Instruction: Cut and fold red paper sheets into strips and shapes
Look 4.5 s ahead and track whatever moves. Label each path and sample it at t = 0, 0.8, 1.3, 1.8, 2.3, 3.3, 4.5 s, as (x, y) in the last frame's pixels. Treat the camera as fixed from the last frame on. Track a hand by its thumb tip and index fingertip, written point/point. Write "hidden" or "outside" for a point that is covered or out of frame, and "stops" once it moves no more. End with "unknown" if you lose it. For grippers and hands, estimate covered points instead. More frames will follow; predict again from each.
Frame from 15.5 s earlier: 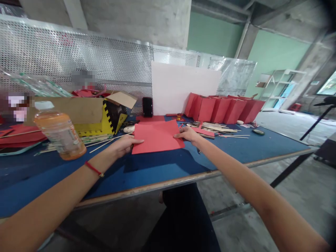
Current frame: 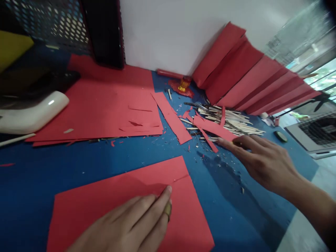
red paper sheet: (131, 203) (143, 233) (137, 248) (141, 243) outside (116, 224) (97, 236)
stack of cut red paper strips: hidden hidden hidden hidden hidden (167, 208) (165, 216)
yellow craft knife: (228, 143) (234, 156) stops
left hand: (141, 235)/(174, 210) outside/(177, 218) outside/(178, 218) outside/(176, 219) (169, 200)/(169, 156) (142, 160)/(137, 176) (127, 152)/(112, 178)
right hand: (238, 153)/(218, 141) (191, 224)/(196, 212) (211, 240)/(203, 167) outside/(177, 231) (198, 193)/(195, 202) (178, 159)/(178, 162) (190, 160)/(196, 168)

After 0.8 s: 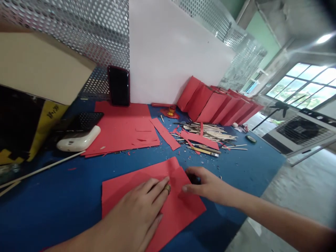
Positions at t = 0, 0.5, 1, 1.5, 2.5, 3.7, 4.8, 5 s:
red paper sheet: (155, 200) (153, 204) (155, 201) (167, 207) (140, 191) (134, 191) (134, 182) (134, 183)
stack of cut red paper strips: hidden hidden hidden hidden (168, 186) (167, 185) (164, 176) (164, 177)
left hand: (160, 211)/(175, 191) (160, 211)/(175, 190) (159, 211)/(174, 190) (167, 170)/(165, 152) (152, 154)/(149, 167) (145, 150)/(136, 167) (145, 148)/(138, 166) (143, 148)/(142, 164)
right hand: (182, 190)/(185, 186) (189, 185)/(187, 159) (181, 201)/(174, 192) (183, 170)/(183, 176) (171, 155)/(172, 160) (177, 152)/(182, 160) (176, 153)/(179, 160) (176, 152)/(178, 160)

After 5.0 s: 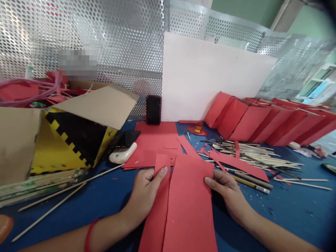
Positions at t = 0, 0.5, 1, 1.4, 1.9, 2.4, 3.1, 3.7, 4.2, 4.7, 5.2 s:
red paper sheet: (159, 204) (160, 207) (160, 206) (162, 207) (161, 208) (158, 208) (160, 209) (163, 207) (161, 203) (170, 157) (179, 229)
stack of cut red paper strips: (190, 204) (190, 209) (190, 208) (195, 210) (194, 209) (195, 206) (197, 212) (200, 223) (198, 223) (218, 202) (203, 177)
left hand: (169, 167)/(168, 183) (173, 175)/(172, 185) (174, 172)/(169, 181) (179, 184)/(176, 172) (175, 179)/(173, 176) (172, 175)/(170, 176) (178, 186)/(175, 182) (184, 191)/(178, 182) (175, 178)/(169, 174) (162, 161)/(157, 156) (146, 200)/(154, 194)
right hand: (204, 177)/(207, 187) (206, 178)/(199, 175) (203, 181)/(196, 176) (203, 182)/(196, 173) (203, 185)/(196, 177) (207, 182)/(198, 176) (203, 185)/(200, 184) (204, 189)/(209, 152) (204, 186)/(209, 185) (226, 172)/(210, 158) (243, 225)/(217, 203)

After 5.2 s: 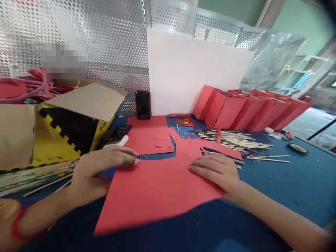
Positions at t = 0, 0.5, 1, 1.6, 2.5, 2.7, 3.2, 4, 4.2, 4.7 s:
red paper sheet: (158, 189) (157, 203) (153, 171) (149, 173) (152, 175) (152, 176) (151, 176) (153, 174) (153, 174) (154, 177)
left hand: (133, 173)/(139, 167) (123, 219)/(137, 211) (130, 180)/(131, 168) (133, 186)/(135, 183) (129, 192)/(137, 188) (125, 197)/(136, 189) (127, 193)/(138, 188) (137, 201)/(152, 196) (133, 197)/(152, 195) unknown
right hand: (204, 182)/(189, 172) (188, 189)/(182, 193) (181, 167)/(182, 165) (181, 170)/(179, 154) (179, 173)/(181, 176) (182, 175)/(182, 178) (184, 171)/(183, 176) (180, 190)/(164, 184) (178, 189)/(168, 186) (194, 188)/(185, 188)

